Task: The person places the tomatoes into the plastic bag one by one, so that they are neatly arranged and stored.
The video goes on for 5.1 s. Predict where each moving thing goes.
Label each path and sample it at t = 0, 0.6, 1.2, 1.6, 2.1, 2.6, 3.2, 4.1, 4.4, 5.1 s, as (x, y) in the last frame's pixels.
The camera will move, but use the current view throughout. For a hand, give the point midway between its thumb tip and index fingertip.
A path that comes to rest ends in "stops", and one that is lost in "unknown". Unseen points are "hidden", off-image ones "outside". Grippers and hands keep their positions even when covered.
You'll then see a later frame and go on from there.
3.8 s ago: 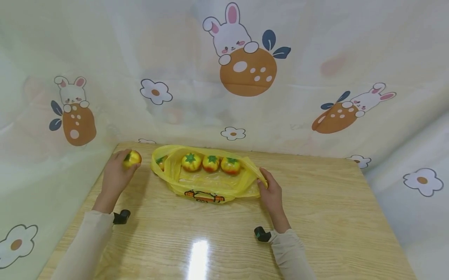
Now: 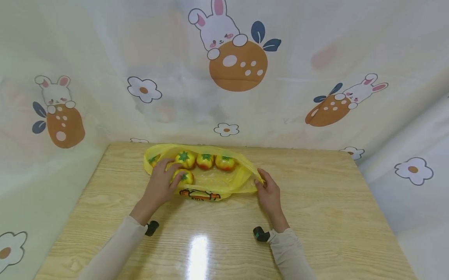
yellow-red tomato: (155, 160) (155, 160) (150, 161) (147, 162) (144, 163) (127, 152) (134, 149) (148, 145) (159, 149) (179, 157)
left hand: (191, 168) (151, 163) (167, 159) (167, 160) (152, 162) (139, 152) (145, 149) (158, 148) (170, 150) (191, 159)

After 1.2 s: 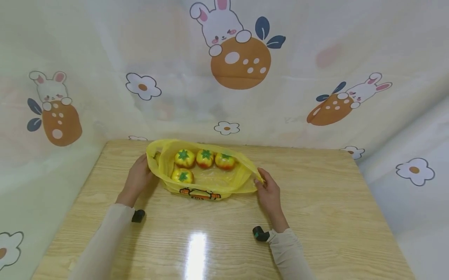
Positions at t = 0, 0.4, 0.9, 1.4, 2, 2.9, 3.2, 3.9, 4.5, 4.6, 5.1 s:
yellow-red tomato: (149, 161) (146, 161) (142, 161) (126, 151) (133, 147) (146, 144) (158, 148) (179, 156) (197, 162) (200, 164) (204, 169)
left hand: (167, 158) (166, 159) (151, 161) (138, 151) (144, 148) (158, 146) (170, 149) (191, 158) (208, 165) (211, 166) (216, 171)

